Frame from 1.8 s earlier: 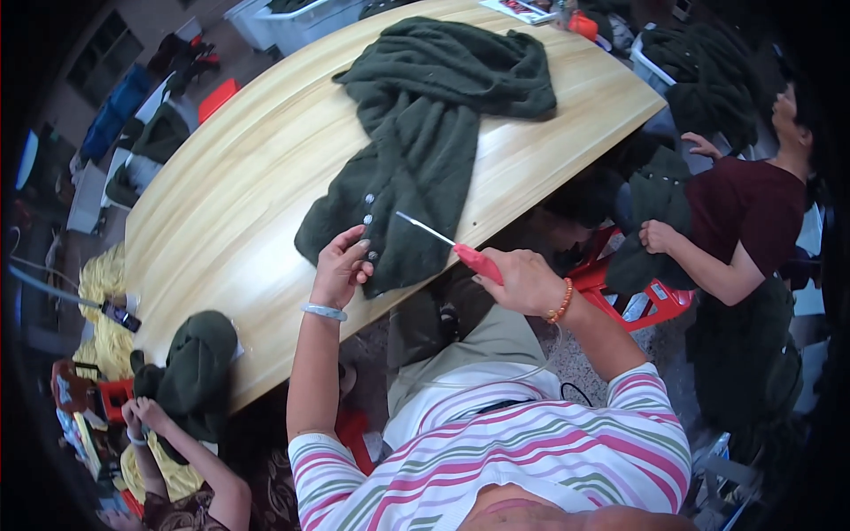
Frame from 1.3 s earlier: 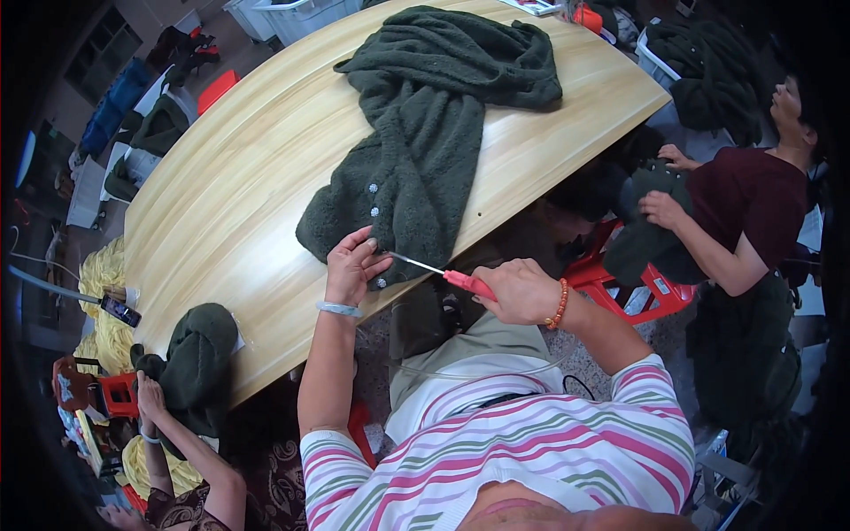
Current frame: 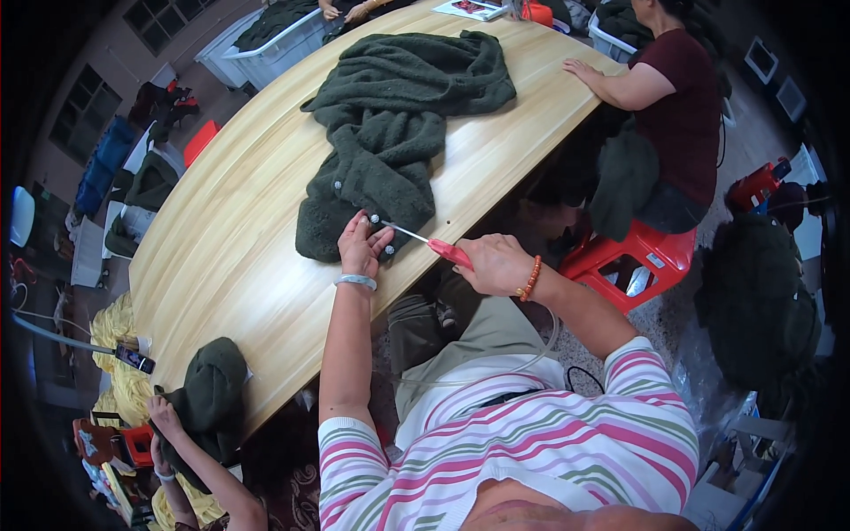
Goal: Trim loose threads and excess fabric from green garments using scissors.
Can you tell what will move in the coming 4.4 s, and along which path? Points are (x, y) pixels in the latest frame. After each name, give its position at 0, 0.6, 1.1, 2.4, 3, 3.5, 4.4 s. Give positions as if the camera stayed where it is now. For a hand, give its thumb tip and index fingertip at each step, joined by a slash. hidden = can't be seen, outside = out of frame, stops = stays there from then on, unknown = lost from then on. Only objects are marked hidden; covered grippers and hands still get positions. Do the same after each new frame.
red-handled tool with metal nozzle and hose: (442, 248) (462, 262) (459, 263) (468, 256) (480, 246) (473, 218) (450, 77)
dark green buttoned cardigan: (372, 186) (374, 195) (374, 187) (374, 192) (394, 200) (332, 207) (333, 132)
left hand: (365, 216)/(367, 211) (390, 277)/(383, 267) (378, 223)/(386, 225) (397, 228)/(401, 224) (386, 291)/(398, 283) (264, 259)/(252, 255) (238, 63)/(240, 52)
right hand: (462, 270)/(469, 260) (479, 285)/(486, 273) (481, 287)/(487, 275) (483, 281)/(489, 269) (489, 269)/(493, 258) (481, 237)/(484, 229) (441, 90)/(443, 92)

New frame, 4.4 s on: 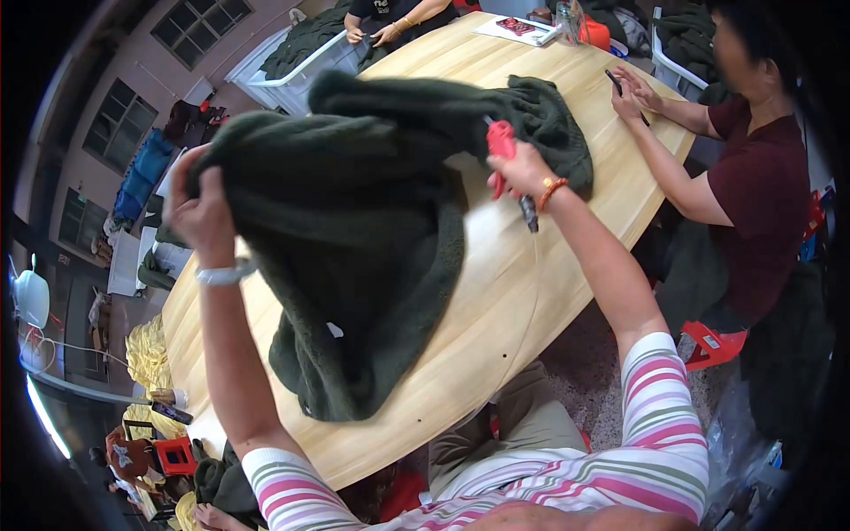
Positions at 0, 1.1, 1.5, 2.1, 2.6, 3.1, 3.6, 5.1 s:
red-handled tool with metal nozzle and hose: (501, 142) (543, 305) (493, 327) (521, 334) (499, 401) (465, 403) (468, 396) (436, 369)
dark green buttoned cardigan: (352, 252) (384, 336) (392, 323) (352, 317) (350, 311) (351, 308) (349, 312) (353, 295)
left hand: (211, 171)/(209, 156) (498, 363)/(504, 331) (391, 373)/(373, 341) (375, 389)/(377, 374) (387, 357)/(394, 348) (387, 360)/(391, 354) (337, 343)/(346, 353) (363, 329)/(368, 327)
right hand: (490, 162)/(493, 162) (545, 337)/(547, 314) (499, 354)/(498, 338) (523, 360)/(526, 350) (515, 421)/(508, 395) (487, 421)/(486, 403) (488, 415)/(481, 391) (455, 392)/(456, 372)

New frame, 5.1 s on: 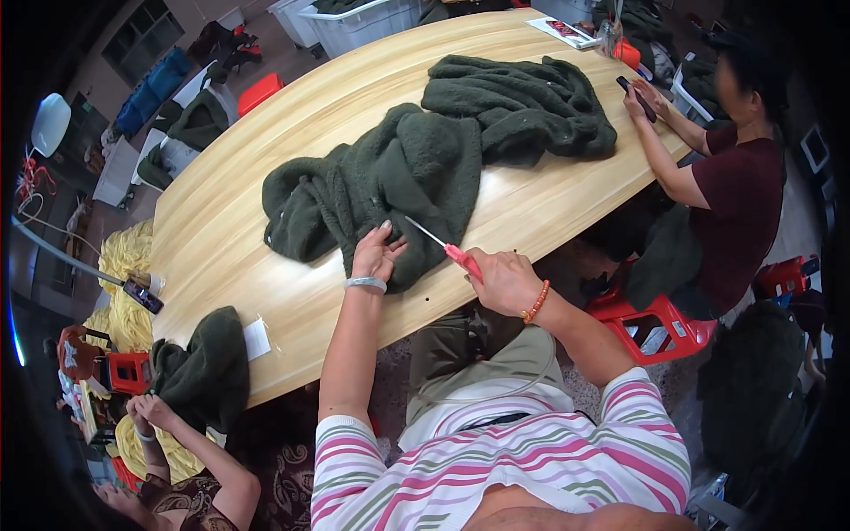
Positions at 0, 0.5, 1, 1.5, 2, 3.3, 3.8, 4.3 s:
red-handled tool with metal nozzle and hose: (457, 255) (456, 268) (454, 262) (449, 244) (433, 246) (472, 231) (447, 252) (479, 283)
left hand: (385, 222)/(389, 222) (379, 220)/(387, 217) (385, 223)/(389, 223) (367, 193)/(371, 193) (372, 204)/(376, 207) (398, 189)/(404, 192) (379, 201)/(384, 203) (389, 214)/(377, 199)
right hand: (471, 280)/(474, 263) (475, 290)/(478, 276) (466, 284)/(465, 264) (461, 266)/(460, 245) (447, 265)/(447, 247) (475, 250)/(472, 239) (460, 271)/(463, 254) (490, 304)/(488, 281)

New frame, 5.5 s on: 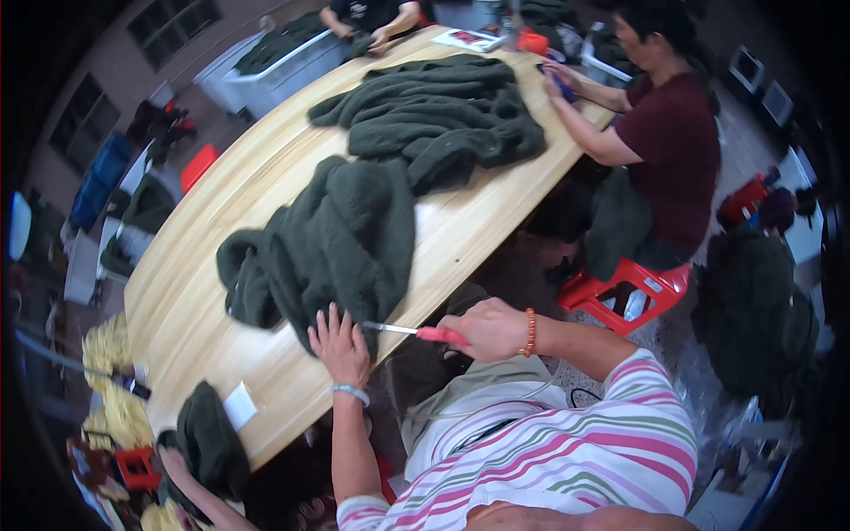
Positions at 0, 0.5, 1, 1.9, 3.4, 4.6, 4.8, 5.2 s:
red-handled tool with metal nozzle and hose: (432, 333) (443, 343) (456, 325) (473, 292) (472, 294) (485, 267) (491, 262) (508, 261)
dark green buttoned cardigan: (329, 252) (302, 266) (291, 257) (213, 331) (205, 421) stops
dark green buttoned cardigan: (445, 129) (445, 129) (445, 129) (445, 129) (395, 191) (400, 188) (394, 192) (392, 184)
left hand: (355, 327)/(348, 314) (364, 326)/(352, 309) (332, 309)/(313, 294) (217, 356)/(214, 351) (367, 283)/(356, 265) (364, 291)/(361, 294) (323, 276)/(308, 271) (429, 233)/(427, 221)
right hand: (460, 347)/(450, 331) (464, 351)/(454, 337) (476, 338)/(463, 320) (489, 314)/(482, 293) (486, 311)/(476, 287) (491, 287)/(490, 268) (497, 283)/(496, 267) (512, 280)/(513, 264)

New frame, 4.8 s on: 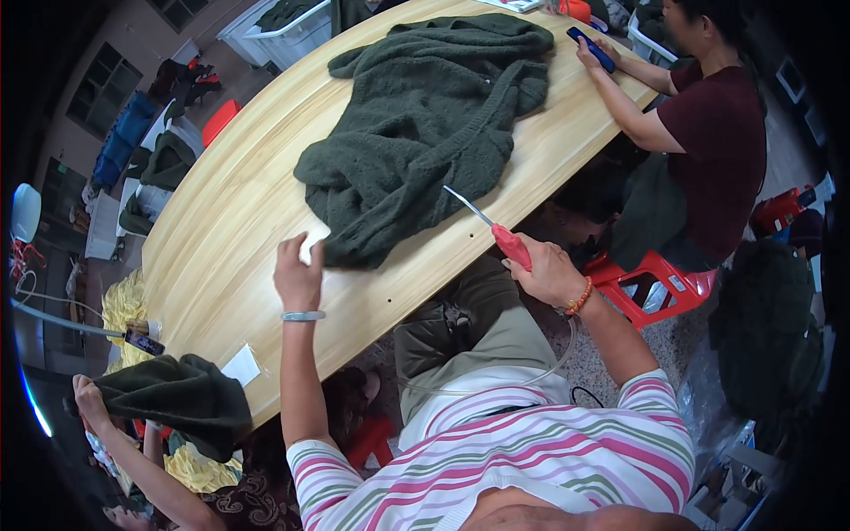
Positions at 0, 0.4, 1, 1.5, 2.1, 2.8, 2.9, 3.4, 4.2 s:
red-handled tool with metal nozzle and hose: (506, 239) (525, 240) (507, 257) (468, 271) (507, 250) (496, 249) (494, 252) (511, 254) (502, 251)
dark green buttoned cardigan: (409, 157) (408, 148) (417, 147) (417, 144) (416, 147) (419, 145) (417, 145) (415, 154) (421, 144)
left hand: (330, 241)/(316, 235) (444, 202)/(443, 188) (399, 229)/(387, 210) (401, 229)/(392, 210) (436, 205)/(430, 192) (437, 210)/(434, 194) (436, 211)/(434, 193) (461, 237)/(455, 210) (463, 244)/(457, 217)
right hand: (510, 262)/(512, 245) (526, 261)/(529, 243) (514, 279)/(513, 256) (486, 292)/(485, 270) (513, 273)/(516, 253) (505, 272)/(511, 257) (504, 272)/(510, 256) (517, 275)/(523, 257) (507, 278)/(516, 261)

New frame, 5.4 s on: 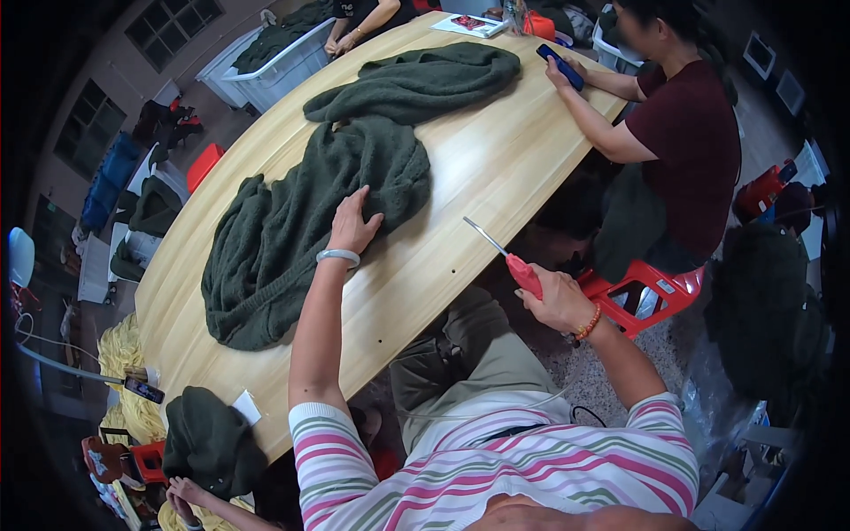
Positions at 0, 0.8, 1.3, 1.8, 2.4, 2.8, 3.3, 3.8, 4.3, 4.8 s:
red-handled tool with metal nozzle and hose: (519, 269) (516, 271) (495, 291) (494, 286) (506, 312) (501, 313) (518, 304) (499, 339) (493, 340) (487, 342)
dark green buttoned cardigan: (312, 228) (338, 242) (335, 238) (332, 242) (338, 243) (341, 241) (344, 245) (338, 246) stops
left hand: (379, 216)/(368, 191) (438, 267)/(433, 252) (424, 235)/(421, 235) (425, 237)/(430, 231) (434, 270)/(432, 262) (427, 261)/(432, 258) (423, 283)/(425, 266) (421, 301)/(418, 293) (415, 304)/(415, 296) (409, 306)/(415, 292)
right hand: (520, 292)/(526, 275) (519, 291)/(524, 277) (508, 311)/(509, 291) (503, 305)/(506, 287) (516, 332)/(517, 312) (516, 333)/(517, 314) (524, 325)/(524, 304) (516, 352)/(513, 335) (512, 352)/(512, 338) (509, 354)/(501, 335)

